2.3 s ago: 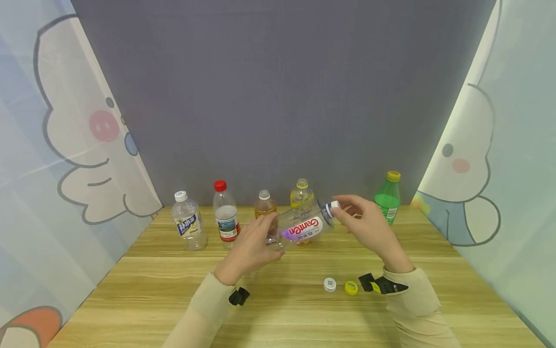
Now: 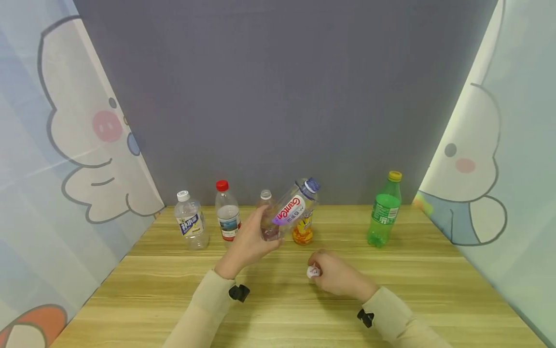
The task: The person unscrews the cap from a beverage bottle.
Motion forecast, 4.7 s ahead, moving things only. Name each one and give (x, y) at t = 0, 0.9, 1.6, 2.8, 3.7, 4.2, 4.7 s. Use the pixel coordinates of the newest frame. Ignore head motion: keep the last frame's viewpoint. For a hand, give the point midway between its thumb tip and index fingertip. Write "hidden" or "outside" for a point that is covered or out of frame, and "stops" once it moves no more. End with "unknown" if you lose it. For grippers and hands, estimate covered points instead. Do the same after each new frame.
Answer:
clear Ganten bottle with blue neck: (288, 214) (284, 209) (290, 206) (314, 226) (334, 223) (342, 215) (339, 210)
white cap with red logo: (313, 272) (311, 284) stops
left hand: (275, 225) (275, 223) (281, 219) (313, 240) (254, 207) (219, 193) (221, 196)
right hand: (312, 280) (310, 296) (312, 285) (317, 222) (337, 214) (348, 206) (344, 199)

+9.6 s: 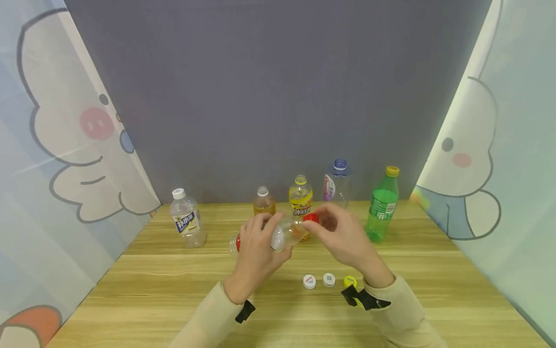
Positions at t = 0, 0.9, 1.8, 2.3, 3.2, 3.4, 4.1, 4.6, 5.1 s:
clear bottle with red and white label: (274, 235) (272, 236) (271, 235) (271, 236) (270, 236) (270, 236) (271, 236) (268, 236) (262, 230)
left hand: (288, 234) (287, 236) (285, 235) (286, 236) (285, 236) (285, 236) (285, 236) (282, 234) (272, 226)
right hand: (307, 225) (307, 224) (306, 229) (307, 226) (306, 225) (305, 222) (309, 227) (311, 224) (305, 237)

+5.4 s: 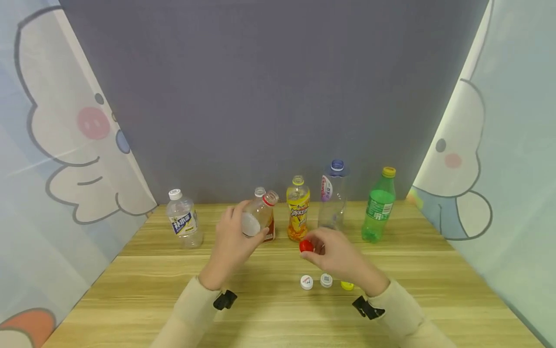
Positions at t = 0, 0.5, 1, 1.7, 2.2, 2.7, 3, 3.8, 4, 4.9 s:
clear bottle with red and white label: (251, 223) (243, 217) (237, 211) (231, 204) (228, 206) (229, 209) stops
red bottle cap: (306, 246) (307, 277) (311, 303) stops
left hand: (257, 219) (247, 211) (237, 205) (232, 196) (229, 199) (228, 202) (230, 205) (227, 205) (226, 206) (219, 203)
right hand: (303, 255) (303, 288) (310, 316) (311, 321) (315, 289) (333, 247) (359, 218) (394, 185) (389, 186) (385, 194)

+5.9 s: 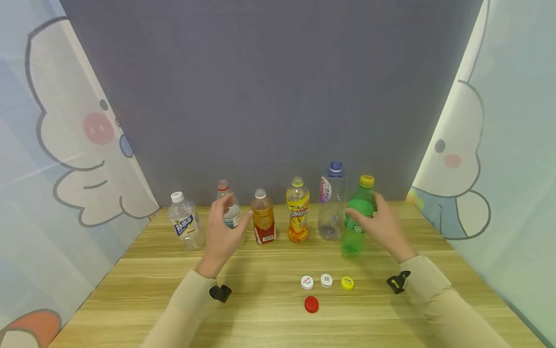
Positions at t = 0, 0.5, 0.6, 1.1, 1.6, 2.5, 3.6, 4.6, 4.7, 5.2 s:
green Sprite bottle: (358, 217) (337, 218) (333, 219) (318, 221) (306, 220) (301, 222) (297, 230) stops
yellow Sprite bottle cap: (367, 181) (350, 182) (347, 183) (338, 183) (331, 183) (325, 189) (333, 206) (333, 208) stops
left hand: (239, 206) (259, 215) (262, 216) (284, 228) (295, 235) (297, 240) (285, 240) stops
right hand: (362, 202) (338, 207) (333, 208) (319, 210) (307, 212) (299, 218) (330, 211) (331, 213) (330, 211) (337, 207)

